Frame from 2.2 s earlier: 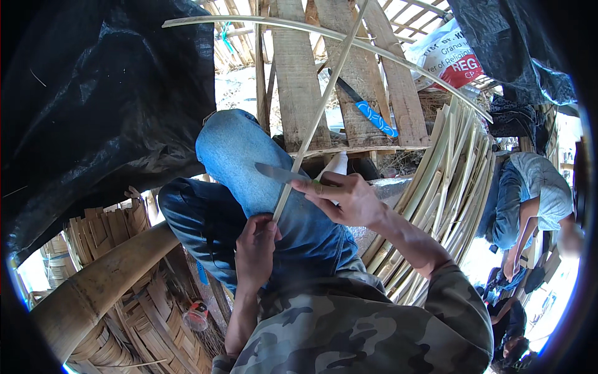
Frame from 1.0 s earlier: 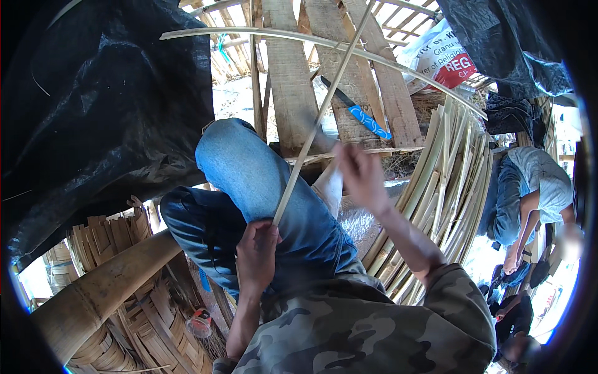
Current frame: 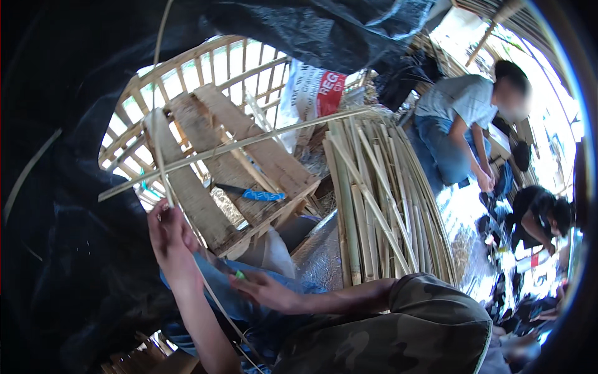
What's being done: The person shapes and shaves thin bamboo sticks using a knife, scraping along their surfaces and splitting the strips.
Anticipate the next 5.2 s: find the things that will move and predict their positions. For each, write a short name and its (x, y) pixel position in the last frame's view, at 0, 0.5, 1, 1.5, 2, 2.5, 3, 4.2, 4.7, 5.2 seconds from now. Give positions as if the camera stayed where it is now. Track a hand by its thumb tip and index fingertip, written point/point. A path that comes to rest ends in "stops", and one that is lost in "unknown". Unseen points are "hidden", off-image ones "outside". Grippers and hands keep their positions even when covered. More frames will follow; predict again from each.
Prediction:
green-handled knife: (234, 272) (240, 271) (324, 234) (335, 267) (330, 267) (304, 233) (251, 205) (129, 218) (166, 246) (193, 207)
thin bamboo strip: (173, 210) (168, 181) (216, 165) (204, 176) (207, 178) (205, 173) (173, 170) (94, 205) (157, 248) (208, 254)
left hand: (176, 210)/(168, 200) (156, 131)/(159, 136) (204, 150)/(210, 151) (202, 165)/(205, 168) (199, 164)/(205, 166) (192, 159)/(197, 154) (148, 187)/(150, 174) (229, 326)/(235, 313) (252, 370)/(269, 372) outside
right hand: (229, 279)/(232, 286) (233, 284)/(232, 289) (313, 252)/(318, 244) (326, 277)/(333, 274) (322, 279)/(330, 281) (293, 246)/(294, 249) (231, 225)/(248, 227) (120, 238)/(131, 240) (160, 264)/(163, 261) (185, 221)/(193, 220)

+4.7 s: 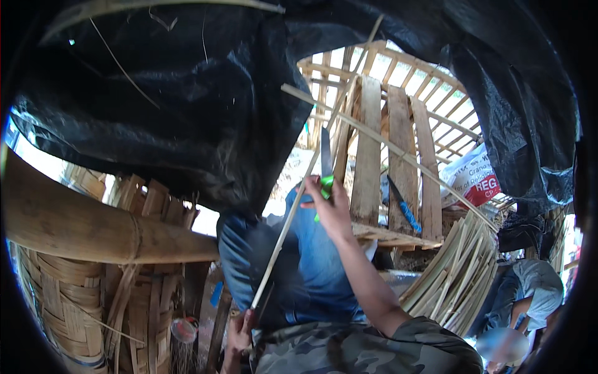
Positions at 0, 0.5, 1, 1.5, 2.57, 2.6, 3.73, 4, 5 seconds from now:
green-handled knife: (326, 174) (376, 174) (366, 202) (342, 224) (348, 227) (357, 216) (377, 201) (354, 223) (378, 193)
thin bamboo strip: (311, 166) (326, 209) (339, 214) (358, 196) (365, 194) (364, 195) (365, 191) (370, 187) (375, 178)
left hand: (248, 309)/(254, 322) (234, 318)/(234, 330) (250, 292)/(249, 305) (273, 273)/(271, 288) (274, 272)/(273, 289) (274, 272)/(273, 289) (273, 273)/(271, 291) (272, 274)/(270, 291) (262, 280)/(257, 296)
right hand: (308, 179)/(307, 180) (361, 176)/(362, 180) (365, 206)/(368, 199) (351, 227)/(350, 216) (353, 228)/(353, 218) (357, 224)/(357, 214) (373, 211)/(374, 200) (353, 229)/(353, 216) (380, 197)/(380, 201)

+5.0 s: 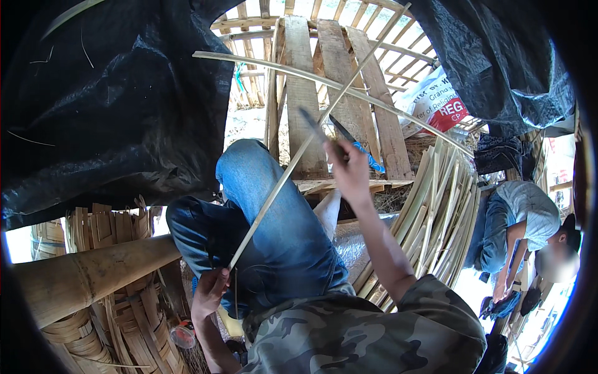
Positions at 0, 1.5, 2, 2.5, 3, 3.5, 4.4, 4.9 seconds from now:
green-handled knife: (325, 139) (324, 149) (349, 130) (370, 123) (371, 115) (373, 114) (368, 117) (365, 119)
thin bamboo strip: (319, 123) (327, 131) (332, 133) (334, 144) (333, 136) (335, 137) (323, 151) (324, 151)
left hand: (225, 269)/(228, 286) (219, 271)/(220, 282) (220, 271)/(218, 277) (216, 271)/(211, 269) (216, 270)/(215, 270) stops
right hand: (328, 143)/(330, 147) (327, 151)/(328, 154) (349, 139)/(349, 146) (358, 138)/(359, 142) (364, 127)/(361, 137) (357, 128)/(358, 140) (358, 133)/(360, 145) (356, 137)/(357, 151)

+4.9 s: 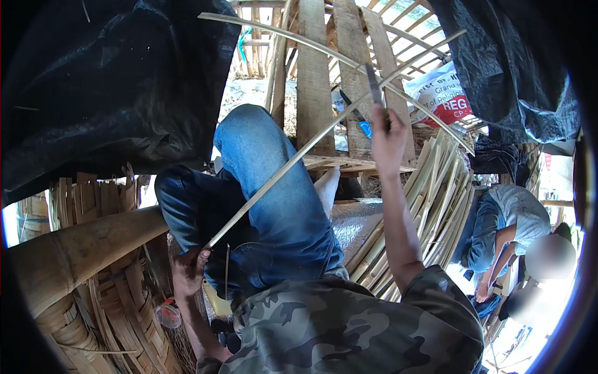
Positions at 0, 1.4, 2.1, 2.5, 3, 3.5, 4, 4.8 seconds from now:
green-handled knife: (377, 99) (277, 208) (288, 186) (293, 178) (294, 179) (286, 195) (281, 200) (300, 172)
thin bamboo strip: (330, 126) (326, 128) (319, 119) (322, 116) (320, 116) (323, 117) (322, 116) (327, 120)
left hand: (209, 249)/(207, 248) (232, 234)/(230, 253) (238, 236)/(239, 263) (238, 237)/(239, 264) (238, 236)/(239, 264) (241, 233)/(240, 261) (241, 235)/(240, 262) (242, 241)/(239, 268)
right hand: (366, 116)/(365, 130) (289, 198)/(296, 201) (300, 181)/(308, 190) (295, 190)/(306, 201) (303, 175)/(309, 188) (294, 191)/(303, 199) (289, 198)/(298, 206) (310, 170)/(314, 178)

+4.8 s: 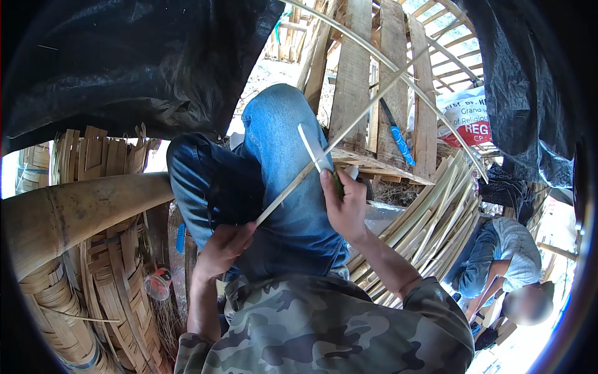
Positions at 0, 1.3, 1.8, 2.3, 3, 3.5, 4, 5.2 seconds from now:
green-handled knife: (323, 165) (285, 221) (336, 184) (367, 168) (361, 153) (340, 92) (364, 88) (353, 125)
thin bamboo strip: (360, 117) (370, 115) (375, 133) (380, 124) (379, 122) (349, 77) (343, 79) (340, 88)
left hand: (251, 225)/(242, 253) (258, 224)/(252, 251) (258, 230)/(252, 254) (265, 225)/(260, 247) (263, 220)/(257, 241) (258, 198)/(252, 218) (263, 196)/(259, 221) (266, 207)/(279, 214)
right hand: (334, 164)/(336, 173) (317, 197)/(322, 177) (346, 179)/(349, 179) (336, 190)/(334, 186) (362, 162)/(357, 162) (334, 107)/(341, 126) (345, 112)/(338, 135) (353, 126)/(356, 142)

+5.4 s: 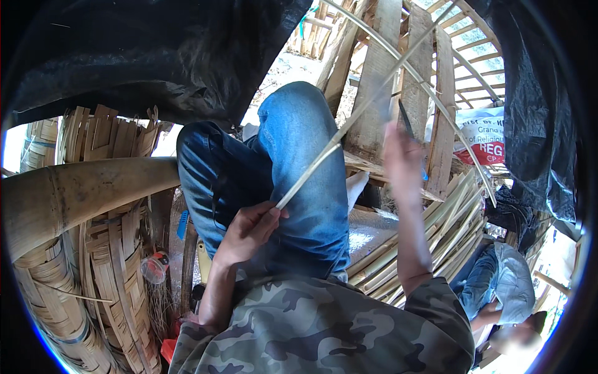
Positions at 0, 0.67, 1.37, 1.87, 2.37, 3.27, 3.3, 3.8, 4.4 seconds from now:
green-handled knife: (386, 120) (344, 113) (340, 115) (358, 121) (301, 200) (379, 156) (352, 182) (369, 126) (367, 131)
thin bamboo strip: (368, 101) (369, 98) (364, 103) (348, 118) (353, 123) (369, 132) (370, 130) (384, 127) (385, 127)
left hand: (276, 209)/(286, 218) (272, 204)/(279, 194) (293, 179)/(289, 171) (250, 216)/(254, 217) (262, 213)/(262, 210) (260, 220)/(262, 216) (261, 218)/(262, 215) (256, 216)/(254, 206) (281, 200)/(279, 187)
right hand: (353, 152)/(343, 170) (327, 118)/(336, 117) (328, 119)/(334, 121) (369, 127)/(362, 126) (329, 185)/(323, 196) (336, 187)/(333, 192) (337, 185)/(336, 188) (355, 129)/(363, 128) (357, 135)/(361, 134)

